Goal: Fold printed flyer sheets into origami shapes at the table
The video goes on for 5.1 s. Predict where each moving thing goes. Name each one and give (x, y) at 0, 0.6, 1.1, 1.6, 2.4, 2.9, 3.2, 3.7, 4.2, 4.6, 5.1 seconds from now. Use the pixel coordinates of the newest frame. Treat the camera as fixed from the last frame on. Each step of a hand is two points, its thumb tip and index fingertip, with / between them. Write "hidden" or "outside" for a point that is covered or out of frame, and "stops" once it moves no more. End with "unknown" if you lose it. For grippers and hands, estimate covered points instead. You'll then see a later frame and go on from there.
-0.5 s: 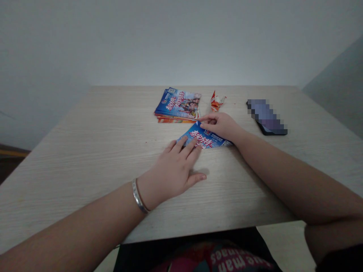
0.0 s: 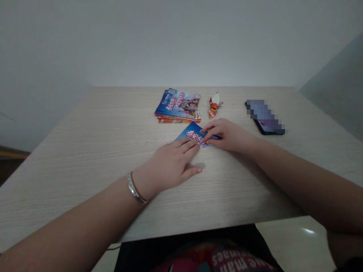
left hand: (204, 171)/(199, 148) (198, 167)/(198, 149) (197, 165)/(198, 150) (198, 164)/(200, 151) unknown
right hand: (207, 142)/(203, 144) (219, 149)/(214, 151) (227, 147)/(231, 152) (213, 145)/(210, 131) (221, 146)/(210, 125) (229, 146)/(212, 128) (231, 145)/(213, 130) (208, 150)/(199, 141) (205, 145)/(202, 144) (205, 143)/(202, 143) (208, 142)/(205, 143)

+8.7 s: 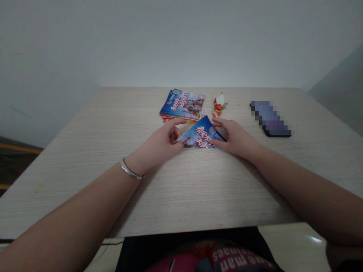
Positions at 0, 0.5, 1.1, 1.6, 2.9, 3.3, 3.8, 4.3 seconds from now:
printed blue and orange flyer sheet: (202, 135) (202, 138) (201, 136) (198, 142) (199, 140) (201, 142) (200, 147) (203, 148)
left hand: (185, 141)/(188, 123) (192, 138)/(195, 139) (185, 140)/(196, 120) (178, 140)/(187, 138) (189, 143)/(193, 130) (191, 140)/(195, 124) (194, 140)/(197, 134) (195, 141)/(201, 136)
right hand: (211, 141)/(210, 122) (211, 137)/(207, 126) (214, 139)/(211, 136) (219, 148)/(212, 148) (206, 144)/(203, 128) (201, 137)/(201, 126) (198, 136)/(199, 131) (200, 134)/(203, 136)

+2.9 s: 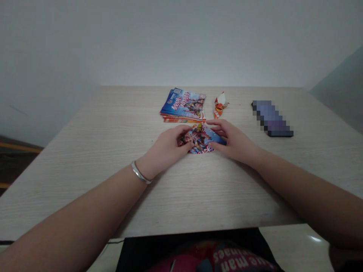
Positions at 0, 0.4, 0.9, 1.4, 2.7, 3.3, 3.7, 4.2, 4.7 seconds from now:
printed blue and orange flyer sheet: (202, 141) (204, 143) (204, 147) (206, 149) (208, 149) (208, 149) (208, 149) (212, 143) (214, 143)
left hand: (192, 143)/(196, 130) (194, 140)/(198, 124) (198, 140)/(200, 134) (199, 141)/(204, 137) (201, 145)/(195, 153) (200, 145)/(194, 153) (200, 148)/(193, 154) (193, 146)/(188, 154) (192, 145)/(185, 153)
right hand: (209, 144)/(206, 128) (204, 137)/(204, 126) (202, 136)/(202, 132) (204, 135)/(207, 136) (204, 134)/(206, 135) (202, 136)/(205, 136) (205, 134)/(208, 136) (213, 124)/(217, 127) (215, 122)/(218, 125)

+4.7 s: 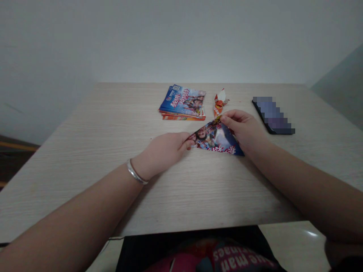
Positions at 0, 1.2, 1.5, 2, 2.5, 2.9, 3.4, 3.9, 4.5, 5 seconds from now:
printed blue and orange flyer sheet: (216, 139) (202, 146) (201, 146) (200, 146) (198, 145) (197, 145) (198, 145) (200, 146) stops
left hand: (193, 142)/(186, 150) (193, 142)/(195, 141) (192, 142)/(193, 141) (194, 144)/(193, 142) (195, 151)/(192, 142) (199, 157)/(191, 142) (197, 155)/(191, 142) (193, 157)/(192, 141) (180, 158)/(191, 140) (171, 159)/(184, 138)
right hand: (217, 117)/(220, 120) (197, 129)/(198, 132) (196, 128)/(197, 131) (200, 137)/(201, 137) (199, 152)/(201, 145) (199, 155)/(201, 144) (201, 156)/(204, 144) (215, 154)/(217, 140) (229, 154)/(228, 141) (232, 154)/(229, 142)

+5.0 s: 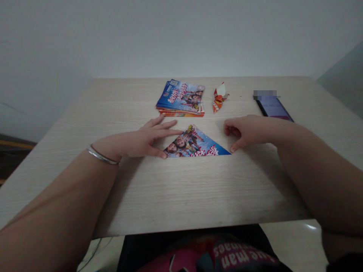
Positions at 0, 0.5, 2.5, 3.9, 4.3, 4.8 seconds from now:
printed blue and orange flyer sheet: (196, 144) (192, 131) (196, 129) (203, 125) (203, 122) (204, 117)
left hand: (166, 156)/(180, 133) (177, 146)/(181, 131) (183, 145)/(184, 146) (196, 137)/(202, 131) (200, 137)/(203, 127) (198, 124)/(194, 127)
right hand: (232, 151)/(229, 137) (202, 144)/(194, 145) (232, 134)/(231, 139) (215, 134)/(209, 129) (216, 132)/(209, 130) (215, 123)/(214, 126)

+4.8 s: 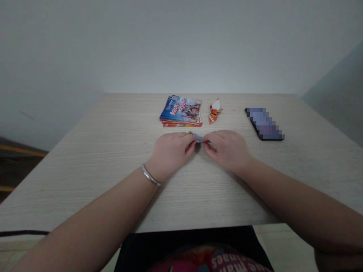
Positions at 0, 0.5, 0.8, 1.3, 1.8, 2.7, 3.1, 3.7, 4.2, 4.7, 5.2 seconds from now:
printed blue and orange flyer sheet: (198, 138) (199, 137) (198, 136) (199, 139) (201, 137) (199, 138) (197, 137) (196, 143) (198, 140) (198, 144) (197, 146)
left hand: (194, 143)/(191, 144) (189, 138)/(187, 140) (190, 139)/(188, 141) (191, 143)/(189, 145) (181, 141)/(180, 142) (194, 145)/(192, 143) (185, 141)/(182, 143) (189, 152)/(183, 132) (185, 147)/(188, 133) (191, 157)/(196, 148) (185, 151)/(193, 136)
right hand: (205, 143)/(205, 144) (217, 136)/(215, 136) (217, 135)/(214, 132) (209, 141)/(207, 143) (219, 135)/(217, 137) (214, 138)/(209, 139) (225, 133)/(222, 133) (206, 151)/(206, 138) (209, 147)/(202, 131) (212, 155)/(206, 154) (213, 148)/(201, 149)

